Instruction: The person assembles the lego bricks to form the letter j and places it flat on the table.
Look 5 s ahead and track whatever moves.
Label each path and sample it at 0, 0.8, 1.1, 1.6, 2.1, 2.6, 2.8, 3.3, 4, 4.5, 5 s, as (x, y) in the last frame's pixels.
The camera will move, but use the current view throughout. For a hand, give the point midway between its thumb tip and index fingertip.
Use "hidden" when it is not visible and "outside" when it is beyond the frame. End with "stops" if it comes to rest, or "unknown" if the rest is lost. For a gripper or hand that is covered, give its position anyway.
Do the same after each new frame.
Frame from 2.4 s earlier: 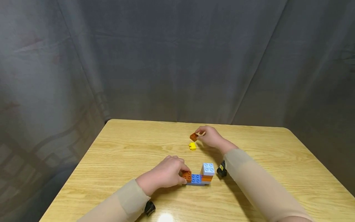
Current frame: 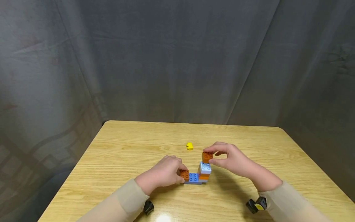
brown square lego brick: (207, 157) (206, 164) (206, 164) (206, 164) (206, 164) (205, 157) (203, 154) (197, 150) (194, 152) stops
blue, orange and brown lego assembly: (199, 176) (199, 176) (199, 176) (199, 177) (199, 177) (199, 174) (198, 173) (195, 172) (192, 171) stops
right hand: (208, 157) (207, 165) (207, 165) (207, 166) (207, 166) (205, 157) (203, 154) (199, 149) (195, 151) (195, 144) (192, 147)

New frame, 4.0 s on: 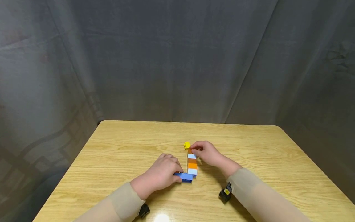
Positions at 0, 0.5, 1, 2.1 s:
right hand: (193, 151) (192, 144) (190, 147) (195, 148)

